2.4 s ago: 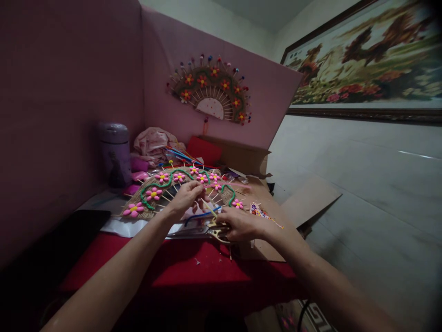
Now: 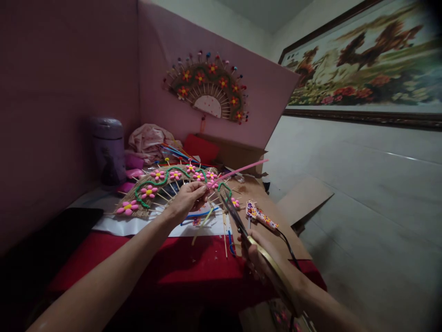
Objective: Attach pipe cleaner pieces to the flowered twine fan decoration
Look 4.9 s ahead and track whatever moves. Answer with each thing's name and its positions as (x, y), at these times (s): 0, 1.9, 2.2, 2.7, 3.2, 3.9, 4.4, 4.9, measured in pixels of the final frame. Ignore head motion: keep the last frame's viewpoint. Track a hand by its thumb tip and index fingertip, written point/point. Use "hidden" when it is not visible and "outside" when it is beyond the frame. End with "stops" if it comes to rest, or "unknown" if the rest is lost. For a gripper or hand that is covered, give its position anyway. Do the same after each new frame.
gold-handled scissors: (247, 239) (232, 208) (221, 233) (202, 232) stops
flower-patterned glue gun: (260, 217) (260, 217) (260, 217) (260, 217) (260, 217) (260, 217) (256, 214) (274, 203)
long pink pipe cleaner: (236, 172) (238, 216) stops
small pink pipe cleaner piece: hidden (200, 184) (189, 170) (205, 188) (215, 197) (214, 197) (211, 193) (212, 193)
left hand: (210, 186)/(208, 193) (201, 183)/(197, 189) (189, 172)/(185, 179) (206, 187)/(204, 193) (217, 197)/(213, 204) (216, 201)/(214, 205) (210, 193)/(211, 193) (211, 195)/(211, 194)
right hand: (248, 243)/(241, 245) (229, 218)/(229, 217) (225, 255)/(215, 233) (214, 216)/(210, 216) (220, 199)/(218, 200) (221, 197)/(216, 197) (261, 219)/(255, 208) (265, 210)/(266, 214)

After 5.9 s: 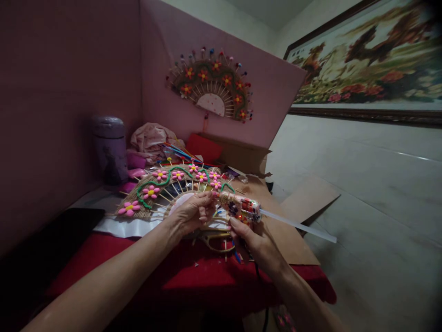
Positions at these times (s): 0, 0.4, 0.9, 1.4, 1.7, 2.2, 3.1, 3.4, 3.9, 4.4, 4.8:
flower-patterned glue gun: (243, 208) (243, 208) (243, 209) (243, 209) (241, 209) (245, 207) (241, 207) (244, 207) (246, 205) (270, 210) (262, 215)
right hand: (233, 217)/(233, 238) (232, 218)/(233, 238) (232, 217)/(233, 234) (232, 215)/(236, 237) (231, 215)/(235, 238) (232, 214)/(234, 236) (230, 214)/(231, 235) (232, 213)/(234, 235) (233, 213)/(232, 232) (265, 212)/(264, 211) (266, 220)/(261, 210)

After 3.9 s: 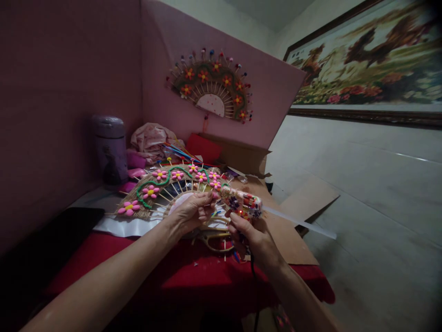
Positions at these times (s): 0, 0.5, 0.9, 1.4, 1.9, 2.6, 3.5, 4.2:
flower-patterned glue gun: (245, 205) (270, 210) (261, 215) (268, 220) stops
small pink pipe cleaner piece: (215, 195) (214, 194) (214, 194) (185, 163) (148, 158) (144, 166) hidden hidden
left hand: (216, 195)/(216, 199) (214, 194)/(215, 198) (213, 194)/(214, 197) (187, 164)/(184, 166) (149, 159)/(147, 159) (148, 164)/(144, 165) unknown
right hand: (232, 213)/(231, 232) (264, 212)/(264, 211) (265, 220)/(261, 211) (221, 197)/(218, 198) (172, 194)/(174, 196) stops

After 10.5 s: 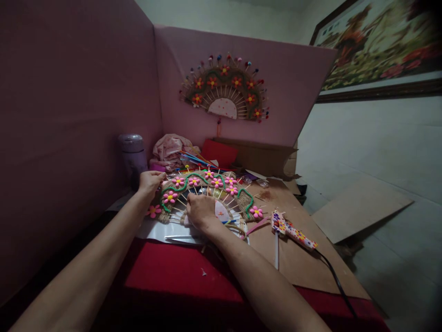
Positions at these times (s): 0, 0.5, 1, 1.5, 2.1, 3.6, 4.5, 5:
left hand: (169, 173)/(167, 176) (163, 172)/(165, 175) (163, 167)/(167, 168) (162, 173)/(164, 169) (163, 175)/(165, 170) (206, 188)/(205, 192) (234, 228)/(234, 232) (243, 273)/(246, 248)
right hand: (189, 202)/(189, 203) (190, 202)/(189, 203) (189, 202)/(189, 203) (189, 202)/(189, 203) (189, 202)/(189, 203) (196, 194)/(194, 196) (266, 228)/(260, 227) (252, 227)/(252, 227)

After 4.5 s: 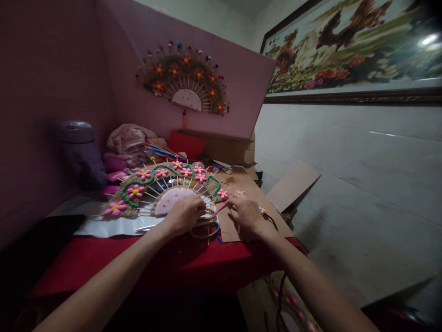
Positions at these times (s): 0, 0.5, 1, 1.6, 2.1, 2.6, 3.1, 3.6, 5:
gold-handled scissors: (195, 226) (195, 226) (195, 226) (195, 226) (195, 226) (195, 226) (195, 226) (191, 223) (181, 190)
long pink pipe cleaner: (222, 207) (222, 207) (222, 207) (218, 207) (217, 196) (216, 185) (216, 175) (224, 180) hidden
blue pipe cleaner: (199, 206) (199, 206) (199, 206) (199, 206) (182, 211) (185, 211) (198, 186) (201, 195) (202, 201)
left hand: (204, 209)/(204, 213) (214, 244)/(215, 224) (213, 236)/(215, 222) (208, 229)/(209, 223) (212, 237)/(215, 228) (216, 239)/(213, 230) (185, 198)/(188, 199) (196, 222)/(191, 216) (184, 188)/(186, 183)
right hand: (230, 205)/(226, 206) (220, 207)/(220, 208) (227, 198)/(226, 197) (222, 204)/(221, 207) (213, 203)/(210, 203) (206, 202)/(205, 202) (215, 189)/(214, 192) (220, 195)/(221, 199) (218, 207)/(220, 208)

